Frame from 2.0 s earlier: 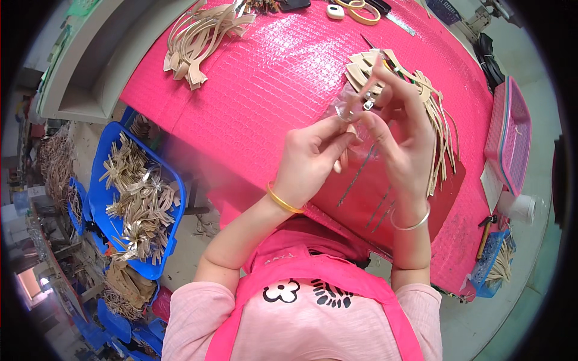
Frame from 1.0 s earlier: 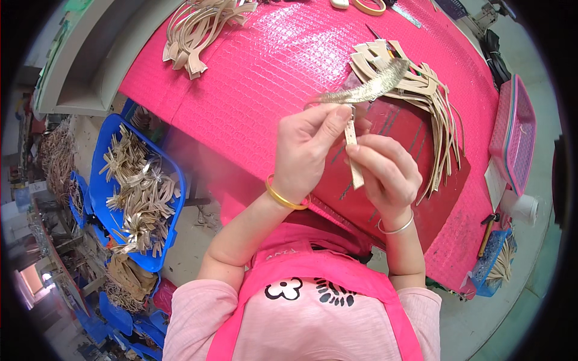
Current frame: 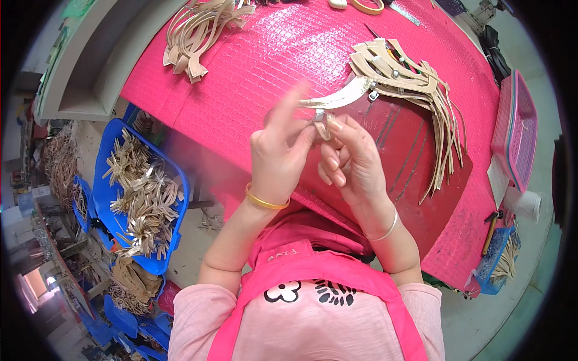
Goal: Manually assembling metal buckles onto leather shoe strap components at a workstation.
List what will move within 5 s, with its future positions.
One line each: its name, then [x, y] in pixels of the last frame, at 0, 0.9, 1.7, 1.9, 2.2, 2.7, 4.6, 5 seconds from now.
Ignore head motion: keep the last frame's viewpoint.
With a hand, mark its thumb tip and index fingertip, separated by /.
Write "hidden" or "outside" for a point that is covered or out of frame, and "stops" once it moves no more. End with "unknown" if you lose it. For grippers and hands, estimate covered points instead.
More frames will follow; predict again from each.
gold and beige leather strap with buckle: [321, 104] [301, 109] [222, 45] [221, 47] stops
gold and beige leather strap with buckle: hidden hidden hidden [427, 76] [448, 71] [381, 87] [357, 110] [359, 99]
left hand: [314, 125]/[312, 105] [309, 123]/[308, 116] [247, 38]/[246, 35] [280, 17]/[276, 8] [427, 60]/[436, 72] [347, 43]/[340, 38] [343, 114]/[354, 113] [354, 109]/[368, 101]
right hand: [340, 119]/[334, 133] [330, 115]/[326, 122] [385, 52]/[384, 51] [450, 96]/[455, 99] [460, 97]/[458, 98] [419, 183]/[417, 170] [359, 123]/[359, 114] [377, 130]/[372, 115]

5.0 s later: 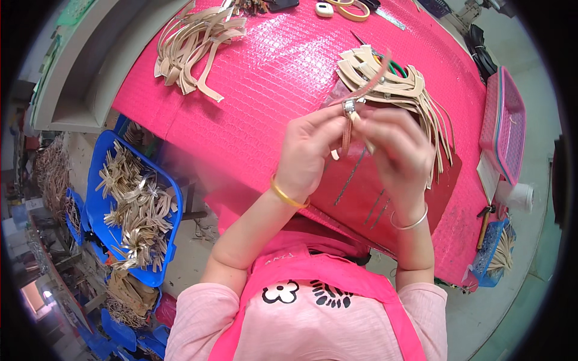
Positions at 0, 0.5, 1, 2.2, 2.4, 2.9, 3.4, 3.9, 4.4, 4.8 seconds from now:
gold and beige leather strap with buckle: [350, 106] [343, 103] [330, 109] [264, 59] [208, 52] [213, 66] stops
gold and beige leather strap with buckle: hidden hidden hidden hidden hidden [385, 99] [327, 109] [336, 107] [343, 113] [351, 123]
left hand: [346, 117]/[359, 109] [336, 111]/[351, 112] [325, 132]/[326, 117] [275, 61]/[276, 58] [220, 31]/[213, 30] [354, 76]/[361, 76] [315, 93]/[311, 76] [323, 113]/[326, 95] [332, 123]/[329, 108] [350, 119]/[364, 121]
right hand: [368, 136]/[363, 122] [351, 168]/[347, 154] [360, 120]/[349, 116] [315, 55]/[314, 56] [383, 84]/[381, 81] [422, 155]/[424, 142] [354, 153]/[348, 148] [337, 122]/[342, 123] [343, 128]/[348, 115] [374, 127]/[384, 105]

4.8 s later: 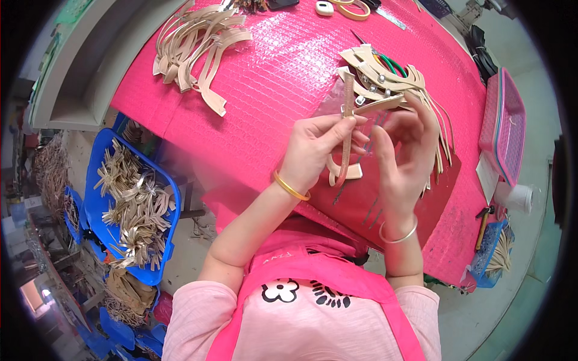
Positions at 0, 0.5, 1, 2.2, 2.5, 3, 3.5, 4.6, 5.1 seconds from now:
gold and beige leather strap with buckle: [348, 122] [339, 112] [327, 109] [310, 123] [303, 120] [215, 57] hidden [218, 65] [218, 65]
gold and beige leather strap with buckle: hidden hidden hidden hidden hidden hidden [397, 90] [402, 106] [355, 99]
black smartphone: [283, 3] [283, 3] [283, 3] [283, 3] [283, 3] [283, 3] outside [294, 14] [294, 14]
left hand: [346, 118]/[361, 121] [329, 114]/[349, 117] [320, 117]/[337, 114] [312, 132]/[310, 119] [314, 132]/[315, 122] [241, 42]/[236, 38] outside [385, 99]/[394, 108] [330, 76]/[318, 64]
right hand: [370, 127]/[381, 104] [349, 172]/[348, 159] [330, 187]/[329, 177] [333, 126]/[334, 137] [328, 115]/[337, 109] [405, 65]/[408, 64] [434, 108]/[437, 111] [424, 159]/[424, 148] [385, 232]/[385, 220]

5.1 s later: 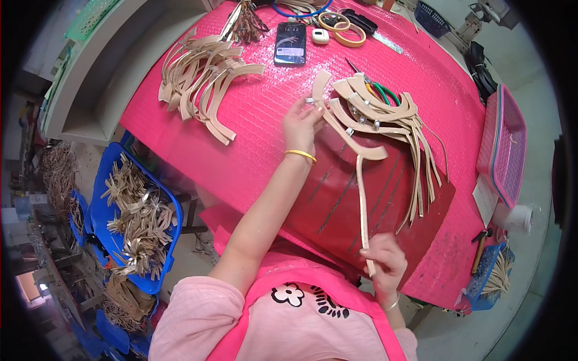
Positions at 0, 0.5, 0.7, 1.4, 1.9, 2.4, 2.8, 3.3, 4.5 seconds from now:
gold and beige leather strap with buckle: [341, 133] [333, 132] [323, 133] [317, 138] [309, 145] [318, 149] [331, 140] [335, 138] [328, 151]
left hand: [321, 108]/[311, 95] [317, 143]/[328, 126] [314, 143]/[319, 123] [306, 149]/[311, 131] [295, 155]/[302, 134] [306, 163]/[309, 156] [331, 146]/[344, 139] [327, 151]/[344, 146] [324, 166]/[334, 165]
right hand: [366, 260]/[365, 249] [331, 146]/[335, 142] [330, 151]/[331, 142] [320, 155]/[321, 148] [313, 160]/[311, 155] [320, 167]/[320, 145] [351, 168]/[361, 144] [342, 197]/[337, 182] [342, 175]/[344, 167]

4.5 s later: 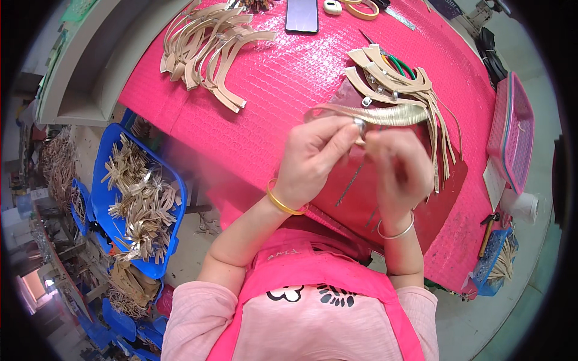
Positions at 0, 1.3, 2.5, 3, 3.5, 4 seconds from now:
gold and beige leather strap with buckle: [357, 115] [310, 122] [219, 61] hidden hidden hidden
gold and beige leather strap with buckle: hidden hidden hidden hidden [421, 111] [315, 115]
pile of beige leather straps: [204, 45] [204, 45] [201, 45] [192, 29] [189, 38] [189, 38]
left hand: [353, 130]/[362, 130] [331, 147]/[328, 142] [260, 81]/[249, 64] [228, 48]/[229, 40] [385, 72]/[396, 76] [298, 77]/[294, 69]
right hand: [371, 140]/[375, 132] [338, 117]/[341, 112] [317, 28]/[335, 23] [433, 74]/[435, 70] [433, 141]/[430, 135] [355, 219]/[346, 203]

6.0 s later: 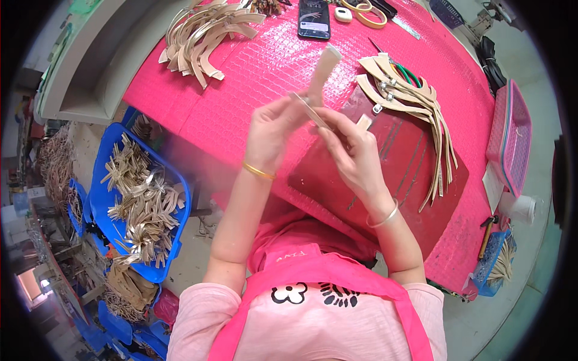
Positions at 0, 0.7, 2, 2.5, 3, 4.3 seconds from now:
gold and beige leather strap with buckle: [314, 99] [381, 125] [352, 133] [348, 136] [292, 67] [220, 37]
left hand: [303, 107]/[312, 94] [376, 141]/[386, 127] [348, 146]/[351, 126] [355, 149]/[357, 140] [299, 71]/[301, 65] [419, 104]/[426, 118]
right hand: [326, 128]/[325, 118] [393, 136]/[399, 119] [370, 148]/[377, 162] [371, 139]/[374, 140] [311, 32]/[313, 42] [440, 104]/[444, 109]

